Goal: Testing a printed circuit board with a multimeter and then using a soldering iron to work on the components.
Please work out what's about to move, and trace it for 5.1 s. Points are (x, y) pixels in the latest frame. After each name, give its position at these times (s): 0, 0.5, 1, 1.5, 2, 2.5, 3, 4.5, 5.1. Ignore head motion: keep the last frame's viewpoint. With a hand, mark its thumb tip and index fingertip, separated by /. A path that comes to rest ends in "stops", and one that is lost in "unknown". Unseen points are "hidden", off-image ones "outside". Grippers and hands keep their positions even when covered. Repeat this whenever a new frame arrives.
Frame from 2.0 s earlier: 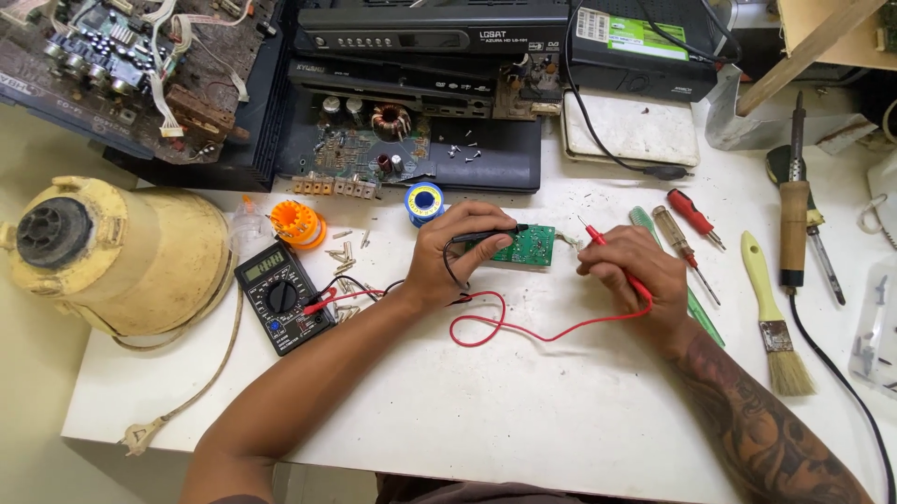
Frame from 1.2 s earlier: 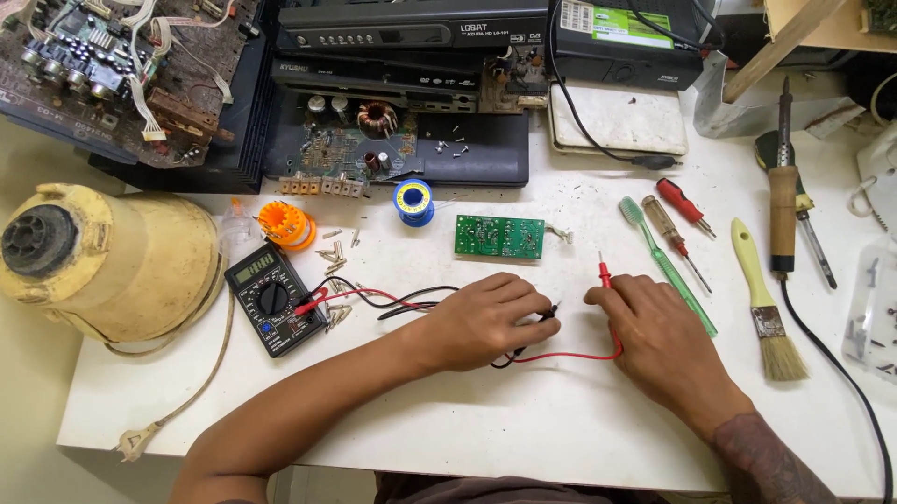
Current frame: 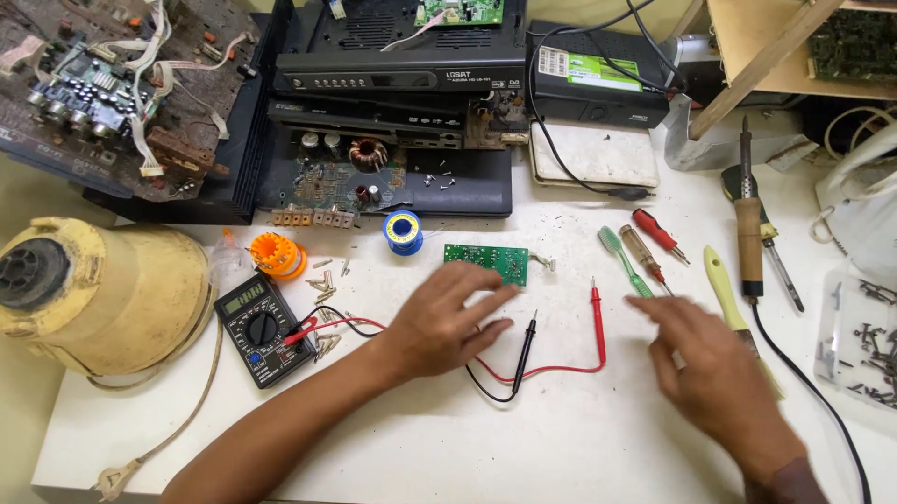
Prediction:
blue solder wire spool: (402, 231) (402, 231) (402, 231) (402, 231) (411, 225) (408, 207) (429, 240) (491, 288) (512, 295)
wooden-handled soldering iron: (748, 218) (748, 218) (748, 218) (779, 214) (722, 214) (653, 214) (651, 226) (594, 280) (590, 284)
left hand: (512, 323)/(513, 292) (408, 240)/(429, 212) (338, 203)/(332, 177) (413, 251)/(395, 205) (434, 248)/(405, 202) (419, 223)/(411, 182) (444, 249)/(427, 223) (513, 333)/(508, 261) (513, 325)/(516, 250)
right hand: (659, 341)/(631, 297) (793, 267)/(738, 235) (764, 291)/(737, 272) (794, 292)/(781, 266) unknown

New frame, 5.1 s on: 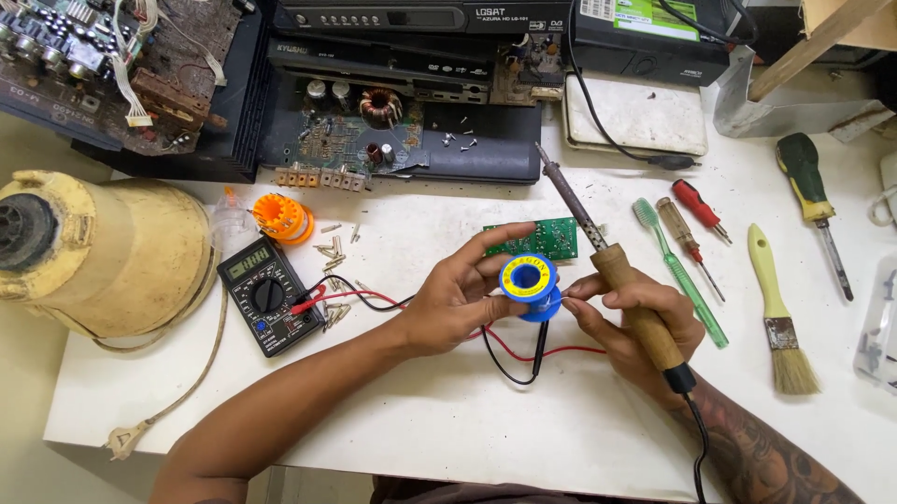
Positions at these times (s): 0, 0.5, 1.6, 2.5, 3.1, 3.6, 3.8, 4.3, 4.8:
blue solder wire spool: (528, 284) (531, 297) (507, 298) (434, 241) (436, 238) (435, 237) (434, 239) (487, 317) (492, 320)
wooden-handled soldering iron: (621, 274) (606, 278) (593, 287) (648, 264) (638, 260) (629, 263) (637, 263) (587, 308) (587, 297)
left hand: (527, 312)/(532, 229) (533, 321)/(541, 241) (511, 325)/(525, 281) (452, 257)/(451, 229) (456, 251)/(452, 224) (462, 243)/(456, 225) (471, 245)/(458, 228) (524, 328)/(516, 311) (521, 333)/(525, 317)
right hand: (569, 310)/(608, 300) (561, 315)/(591, 304) (550, 319)/(573, 309) (657, 306)/(652, 239) (637, 254)/(635, 242) (628, 255)/(624, 245) (640, 256)/(634, 245) (534, 341)/(560, 323) (546, 327)/(570, 312)

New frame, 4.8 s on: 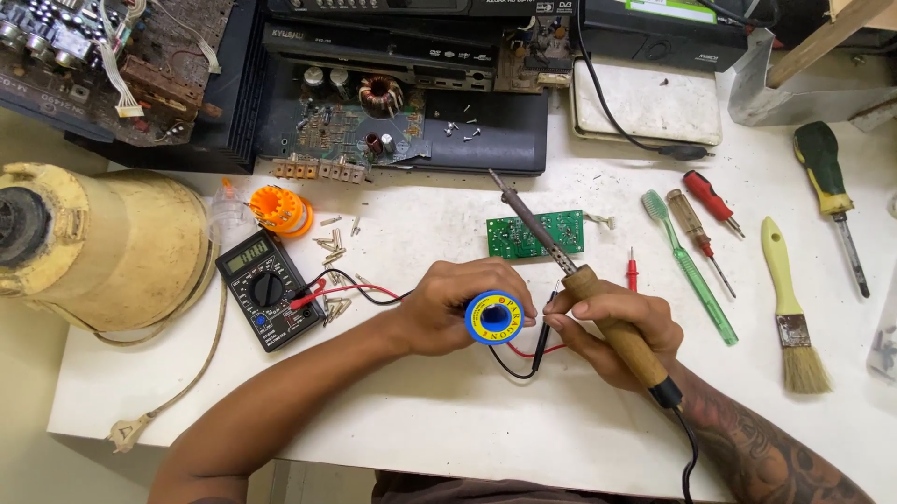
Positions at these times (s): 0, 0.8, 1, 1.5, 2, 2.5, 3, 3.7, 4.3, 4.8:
blue solder wire spool: (493, 318) (432, 232) (434, 232) (438, 233) (440, 234) (444, 236) stops
wooden-handled soldering iron: (593, 294) (638, 256) (636, 257) stops
left hand: (523, 331)/(528, 315) (466, 237)/(456, 226) (468, 236)/(457, 226) (472, 241)/(462, 231) stops
right hand: (550, 324)/(575, 310) (645, 248)/(631, 236) (642, 248)/(630, 239) (637, 246)/(624, 238) (636, 245)/(624, 238) (635, 246)/(623, 238) stops

